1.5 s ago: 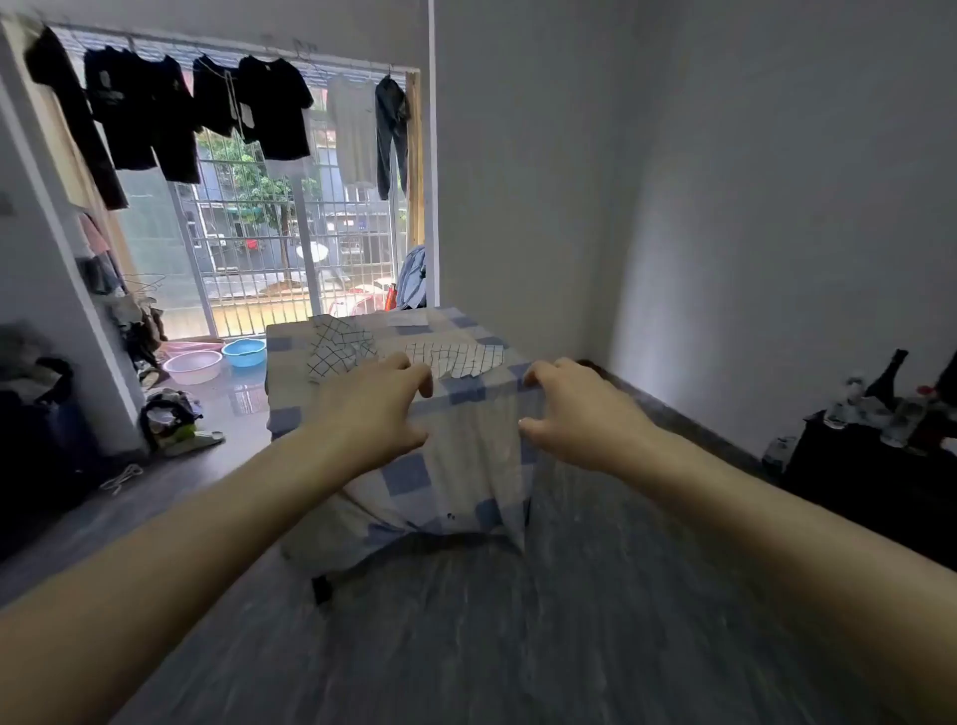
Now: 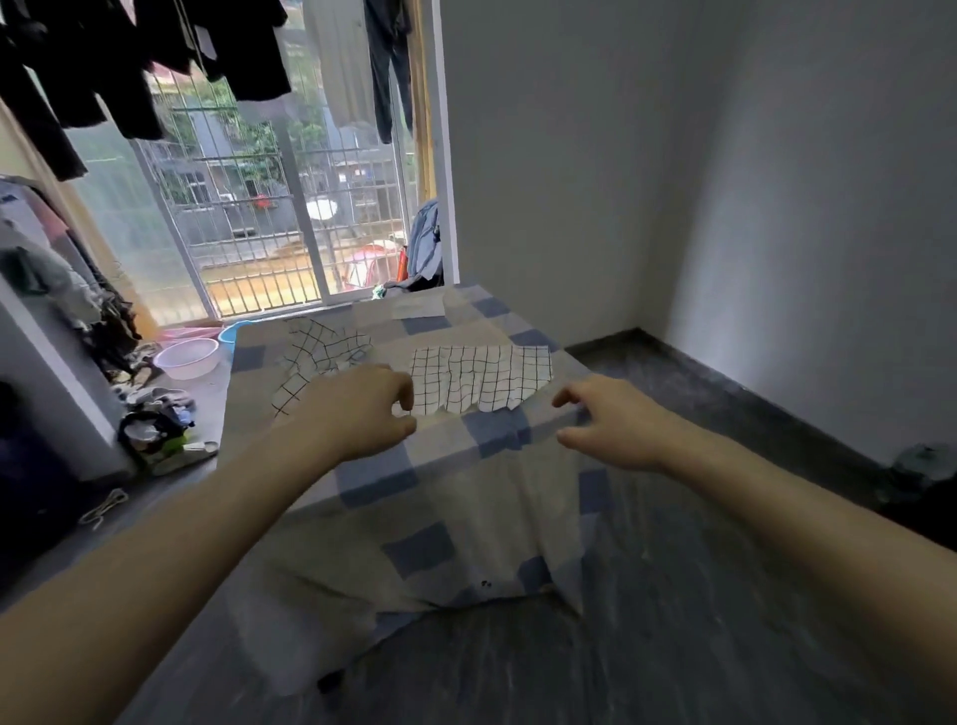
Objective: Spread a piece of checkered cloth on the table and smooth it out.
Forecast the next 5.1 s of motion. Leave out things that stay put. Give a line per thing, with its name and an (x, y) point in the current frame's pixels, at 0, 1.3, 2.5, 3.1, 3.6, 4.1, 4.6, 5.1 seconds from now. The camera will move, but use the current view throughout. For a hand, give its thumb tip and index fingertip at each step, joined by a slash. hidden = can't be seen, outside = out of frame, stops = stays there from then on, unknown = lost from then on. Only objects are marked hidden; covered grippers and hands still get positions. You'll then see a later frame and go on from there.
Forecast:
left hand: (419, 414)/(412, 401) (467, 340)/(464, 332) (476, 385)/(451, 373) (483, 375)/(454, 365) (482, 376)/(453, 367) stops
right hand: (556, 428)/(551, 398) (512, 308)/(509, 305) (507, 377)/(504, 360) (511, 355)/(512, 343) (523, 354)/(536, 357) (524, 351)/(535, 345) (521, 352)/(528, 328) (541, 357)/(541, 334)

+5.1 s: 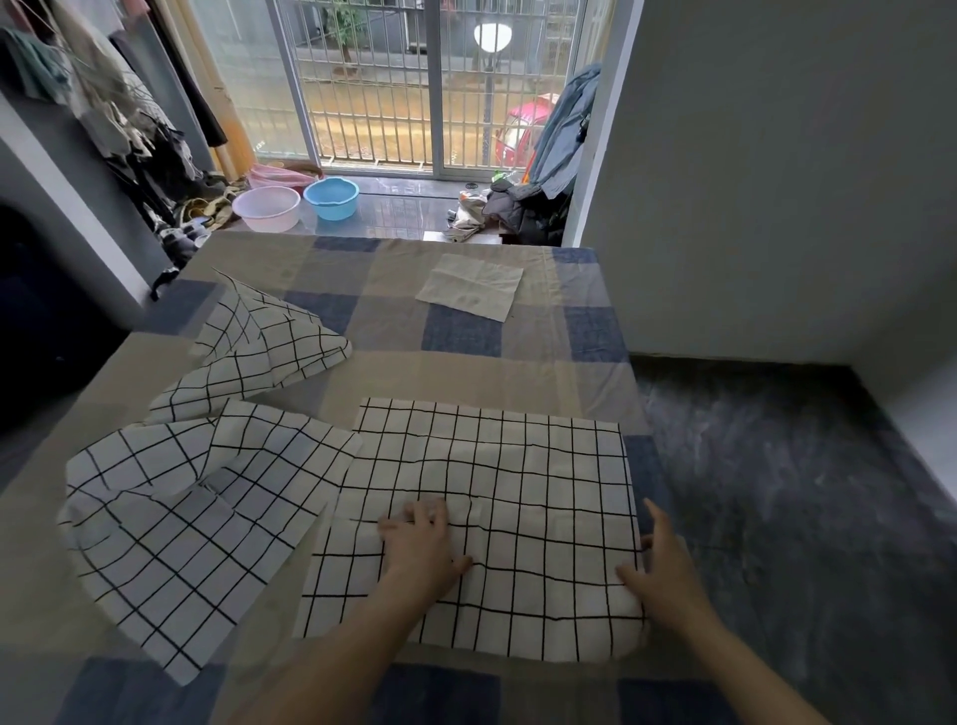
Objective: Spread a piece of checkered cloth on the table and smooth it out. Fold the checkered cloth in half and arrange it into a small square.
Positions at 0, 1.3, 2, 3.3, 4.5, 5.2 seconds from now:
white cloth with black grid pattern: (481, 523) (495, 524) (495, 522) (492, 532) (493, 543) (495, 548)
left hand: (468, 552)/(432, 498) (490, 502)/(494, 465) (492, 462)/(490, 425) (397, 553)/(394, 503) (359, 560)/(349, 519) (346, 550)/(348, 542)
right hand: (620, 572)/(647, 502) (503, 486)/(511, 453) (494, 449)/(499, 418) (605, 536)/(595, 499) (616, 535)/(616, 528) (624, 524)/(620, 530)

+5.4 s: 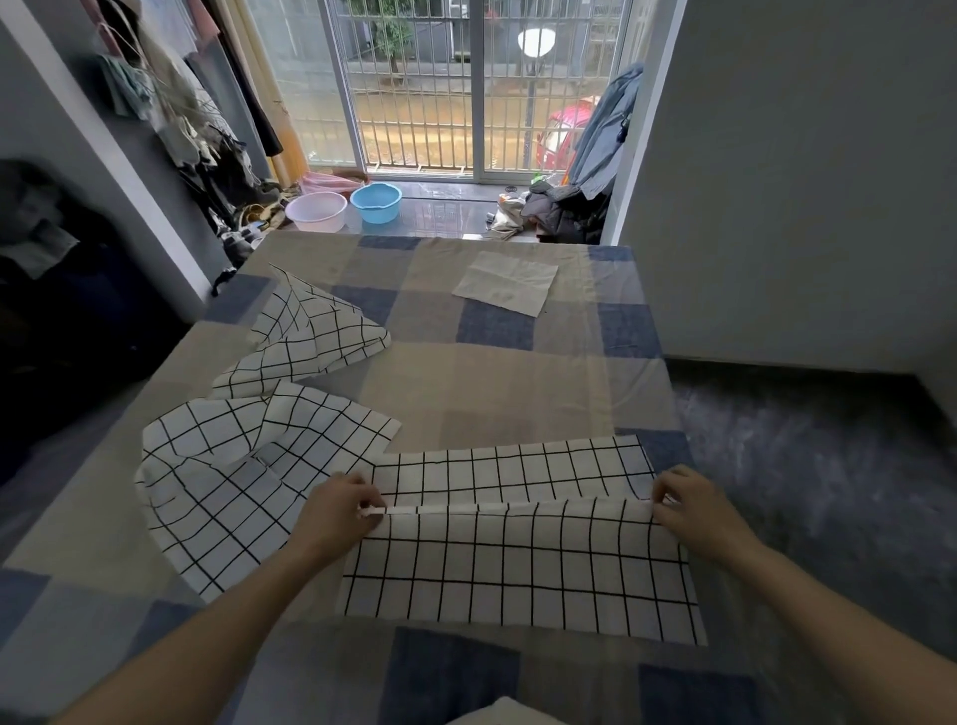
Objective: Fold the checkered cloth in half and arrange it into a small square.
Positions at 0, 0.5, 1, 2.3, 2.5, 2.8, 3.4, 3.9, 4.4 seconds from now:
white cloth with black grid pattern: (519, 523) (534, 541) (520, 479) (522, 476) (521, 476) (528, 475) (526, 476) stops
left hand: (381, 518)/(386, 509) (395, 506)/(401, 475) (451, 491)/(459, 445) (460, 472)/(458, 435) (458, 474)/(455, 437) (524, 460)/(530, 423) (465, 468)/(470, 435) (459, 474)/(458, 438) (460, 476)/(458, 438)
right hand: (653, 507)/(657, 510) (677, 479)/(678, 479) (627, 477)/(629, 441) (585, 463)/(586, 428) (584, 462)/(586, 426) (583, 462)/(586, 425) (585, 464)/(586, 428) (539, 443)/(546, 416) (515, 447)/(526, 419)

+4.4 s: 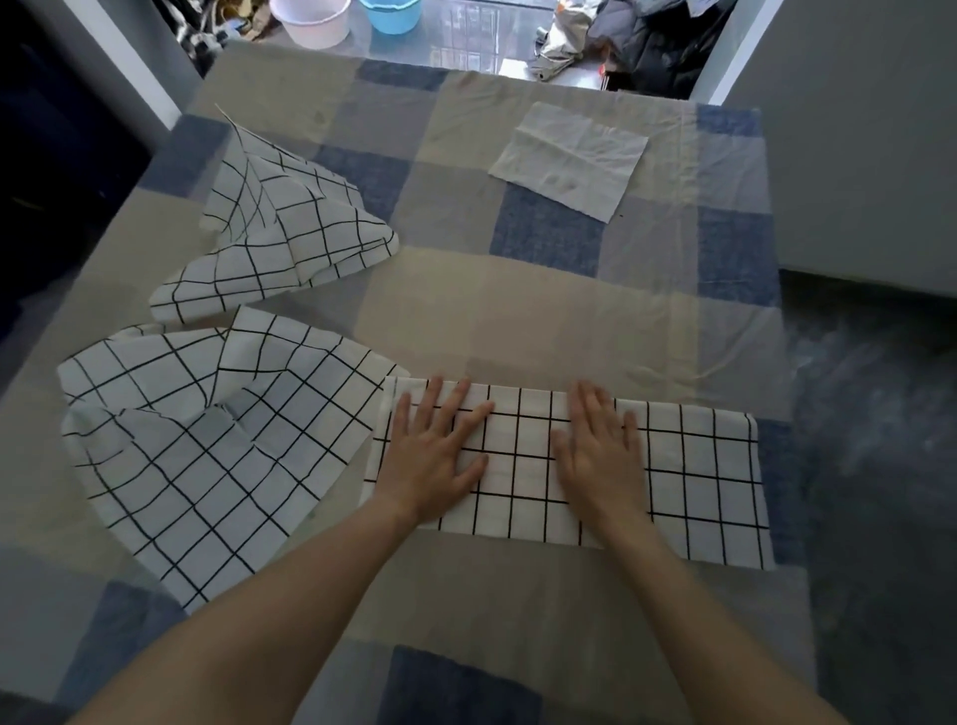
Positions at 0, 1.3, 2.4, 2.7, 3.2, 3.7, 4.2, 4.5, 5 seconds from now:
white cloth with black grid pattern: (562, 468) (580, 471) (643, 472) (655, 519) (613, 464) (661, 340) (566, 508) (564, 502) (559, 490)
left hand: (483, 455)/(484, 401) (498, 455)/(492, 347) (609, 327)/(631, 341) (636, 351)/(619, 359) (616, 343)/(621, 343) (544, 321)/(593, 326) (501, 574)/(508, 569) (488, 538)/(496, 536) (535, 478)/(542, 438)
right hand: (561, 429)/(578, 385) (718, 419)/(751, 410) (623, 629)/(608, 598) (583, 717)/(577, 640) (727, 367)/(682, 394) (778, 337)/(798, 322) (637, 572)/(637, 566) (608, 533)/(616, 506) (635, 430)/(649, 429)

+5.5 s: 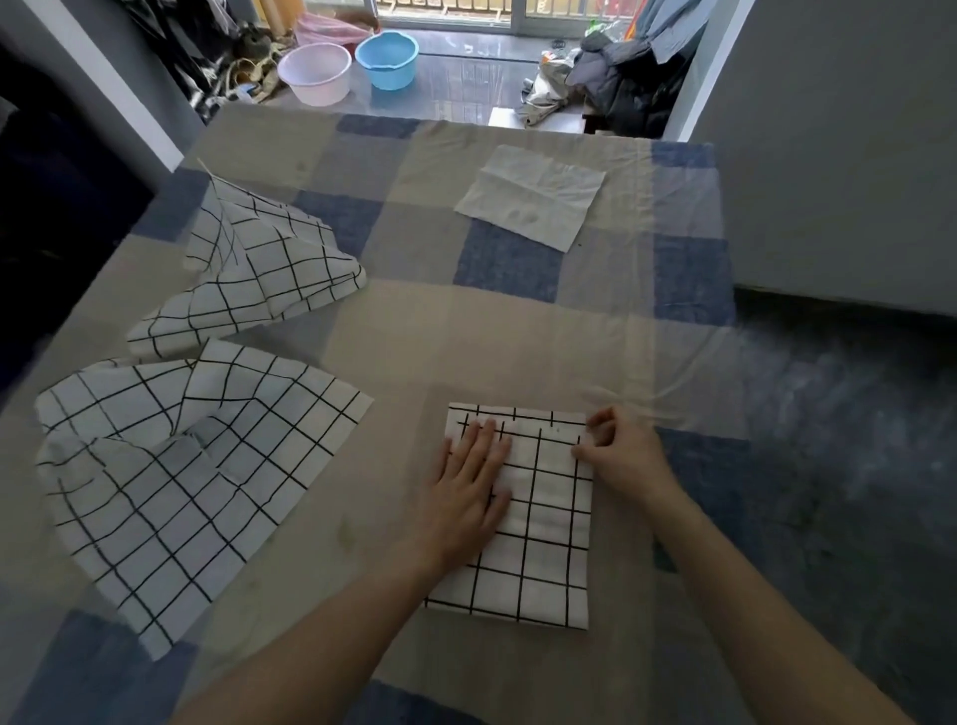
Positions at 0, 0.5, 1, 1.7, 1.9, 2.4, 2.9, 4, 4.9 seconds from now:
white cloth with black grid pattern: (514, 510) (515, 510) (511, 501) (512, 502) (512, 501) (510, 501) (508, 502) (501, 507) (465, 583)
left hand: (505, 487)/(502, 433) (503, 488)/(500, 434) (502, 469)/(492, 414) (500, 467)/(492, 416) (500, 467)/(493, 415) (498, 471)/(492, 415) (512, 492)/(512, 437) (473, 614)/(466, 508) (399, 629)/(383, 636)
right hand: (574, 449)/(587, 430) (574, 437)/(578, 437) (568, 409)/(582, 425) (511, 549)/(522, 491) (539, 571)/(555, 514) (481, 493)/(504, 448) (493, 546)/(518, 486) (569, 616)/(584, 539) (486, 658)/(489, 657)

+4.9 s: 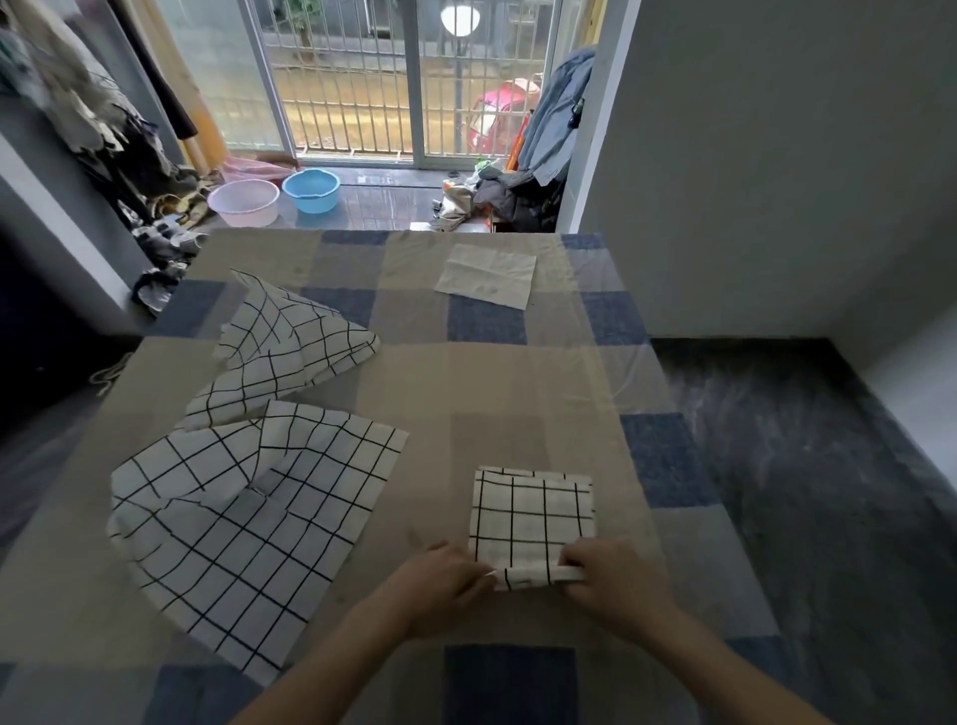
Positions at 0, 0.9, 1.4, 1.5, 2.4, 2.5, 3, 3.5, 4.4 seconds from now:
white cloth with black grid pattern: (532, 528) (534, 567) (505, 568) (509, 563) (522, 525) (523, 513) (521, 515) (533, 509) (533, 517)
left hand: (496, 570)/(478, 590) (479, 536)/(483, 571) (458, 540)/(448, 486) (462, 546)/(459, 490) (465, 498)/(461, 485) (466, 492)/(459, 474) (465, 518)/(465, 511) (479, 504)/(481, 493) (515, 531)/(508, 485)
right hand: (561, 578)/(563, 579) (603, 486)/(572, 507) (553, 555)/(564, 513) (553, 583)/(556, 539) (574, 507)/(577, 497) (572, 510)/(575, 484) (570, 524)/(577, 498) (505, 506)/(509, 476) (593, 479)/(602, 450)

